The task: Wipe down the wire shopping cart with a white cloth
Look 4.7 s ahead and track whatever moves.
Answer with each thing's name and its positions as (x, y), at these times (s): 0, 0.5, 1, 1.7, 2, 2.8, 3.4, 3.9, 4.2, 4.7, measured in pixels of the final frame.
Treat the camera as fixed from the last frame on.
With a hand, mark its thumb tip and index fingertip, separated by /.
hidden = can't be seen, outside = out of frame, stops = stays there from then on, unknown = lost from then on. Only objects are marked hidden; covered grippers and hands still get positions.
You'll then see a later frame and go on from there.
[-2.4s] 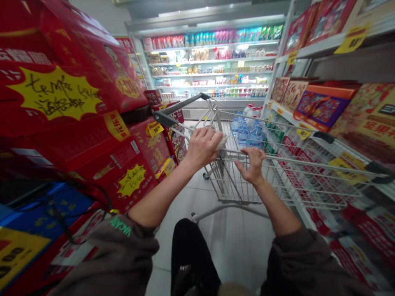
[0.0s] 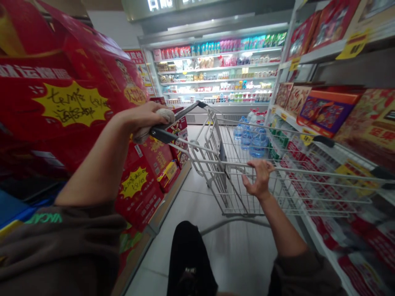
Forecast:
white cloth: (159, 119) (158, 125) (156, 135) (228, 146) (245, 134) (216, 136) (230, 141) (204, 129) (258, 135) (198, 121)
wire shopping cart: (253, 166) (243, 164) (241, 171) (247, 169) (252, 165) (242, 155) (241, 159) (250, 160) (251, 157) (250, 151)
right hand: (242, 171)/(245, 163) (228, 180)/(235, 162) (235, 182)/(239, 170) (287, 166)/(272, 158) (282, 159)/(279, 132) (279, 132)/(275, 141) (328, 145)/(307, 142) (374, 134)/(329, 136) (358, 125)/(322, 130) (344, 120)/(332, 131)

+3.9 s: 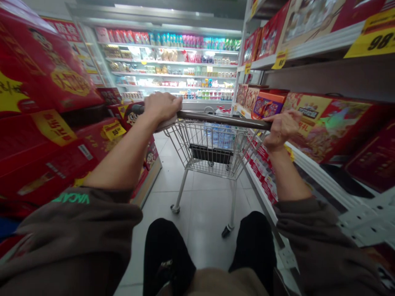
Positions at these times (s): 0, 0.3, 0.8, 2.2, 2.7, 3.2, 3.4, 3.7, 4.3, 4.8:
white cloth: (167, 123) (217, 127) (161, 115) (181, 145) (186, 134) (190, 132) (210, 131) (194, 130) (226, 131) (220, 131)
left hand: (188, 98)/(178, 110) (236, 104)/(226, 114) (171, 95)/(166, 105) (186, 151)/(180, 141) (191, 137)/(186, 127) (193, 135)/(189, 126) (207, 137)/(208, 126) (199, 132)/(196, 124) (227, 135)/(226, 128) (217, 138)/(221, 126)
right hand: (280, 120)/(262, 124) (273, 115)/(258, 120) (269, 113)/(265, 121) (252, 122)/(253, 120) (238, 139)/(237, 129) (240, 140)/(236, 128) (241, 140)/(235, 128) (239, 140)/(235, 127) (243, 144)/(240, 130) (248, 143)/(244, 129)

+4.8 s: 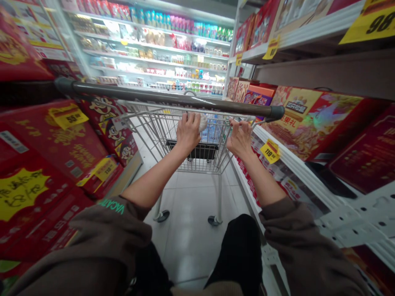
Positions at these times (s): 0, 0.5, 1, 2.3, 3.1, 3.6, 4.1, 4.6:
white cloth: (200, 123) (192, 142) (191, 135) (197, 127) (222, 129) (220, 133) (220, 136) (221, 141)
left hand: (197, 131)/(202, 117) (189, 150)/(194, 135) (189, 145)/(192, 130) (202, 140)/(201, 124) (222, 143)/(228, 128) (224, 142)/(227, 128) (218, 148)/(225, 136) (220, 148)/(226, 139)

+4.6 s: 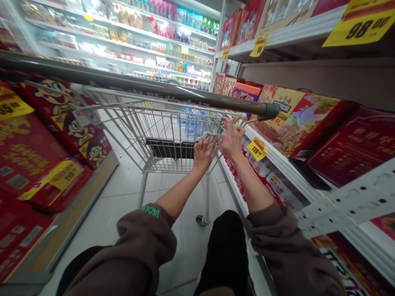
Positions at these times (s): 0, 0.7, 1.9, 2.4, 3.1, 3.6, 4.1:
white cloth: (210, 140) (203, 139) (182, 130) (175, 126) (163, 142) (157, 140) (145, 137)
wire shopping cart: (177, 137) (176, 139) (173, 138) (171, 136) (172, 138) (170, 139) (168, 138)
left hand: (210, 146)/(216, 137) (205, 148)/(212, 140) (185, 139)/(193, 132) (177, 135)/(183, 127) (162, 146)/(169, 140) (156, 145)/(165, 138) (145, 144)/(152, 136)
right hand: (224, 134)/(221, 118) (223, 136)/(220, 118) (205, 140)/(203, 125) (197, 139)/(193, 121) (196, 136)/(194, 121) (197, 138)/(195, 122) (162, 137)/(155, 119)

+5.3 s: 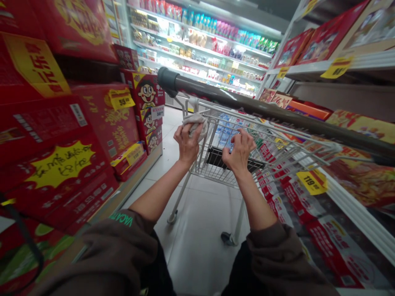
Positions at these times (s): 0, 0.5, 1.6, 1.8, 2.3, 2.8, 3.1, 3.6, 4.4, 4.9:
white cloth: (196, 124) (194, 143) (196, 167) (200, 159) (201, 178) (196, 180) (195, 180) (210, 182) (208, 183) (211, 186)
wire shopping cart: (230, 148) (231, 152) (236, 157) (237, 158) (238, 160) stops
left hand: (194, 139)/(202, 127) (194, 154)/(200, 143) (197, 174)/(202, 166) (202, 166)/(204, 157) (203, 173)/(201, 166) (196, 174)/(188, 170) (193, 172)/(185, 173) (199, 176)/(193, 171) (204, 178)/(200, 176) (193, 177)/(210, 178)
right hand: (228, 149)/(229, 143) (228, 154)/(229, 149) (222, 173)/(221, 156) (220, 174)/(221, 157) (221, 177)/(221, 160) (221, 181)/(222, 163) (216, 179)/(218, 166) (215, 184)/(216, 184) (215, 177)/(217, 174) (213, 182)/(218, 169)

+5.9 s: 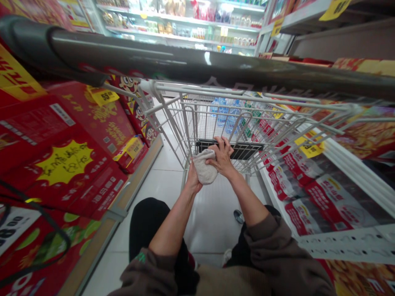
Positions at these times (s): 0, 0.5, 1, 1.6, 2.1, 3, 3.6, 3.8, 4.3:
white cloth: (206, 166) (199, 165) (191, 151) (194, 150) (200, 151) (209, 151) (216, 146) (215, 149) (223, 145)
left hand: (195, 153)/(204, 155) (197, 168)/(189, 156) (193, 155)/(197, 153) (196, 154)/(201, 146) (201, 152)/(205, 146) (212, 154)/(216, 149) (220, 149)/(222, 146) (218, 152)/(223, 150) (226, 149)/(232, 144)
right hand: (202, 157)/(207, 150) (204, 153)/(208, 146) (211, 153)/(209, 147) (212, 154)/(210, 147) (215, 154)/(212, 148) (248, 154)/(250, 143) (251, 147)/(250, 139) (252, 148)/(250, 138) (255, 149)/(249, 141)

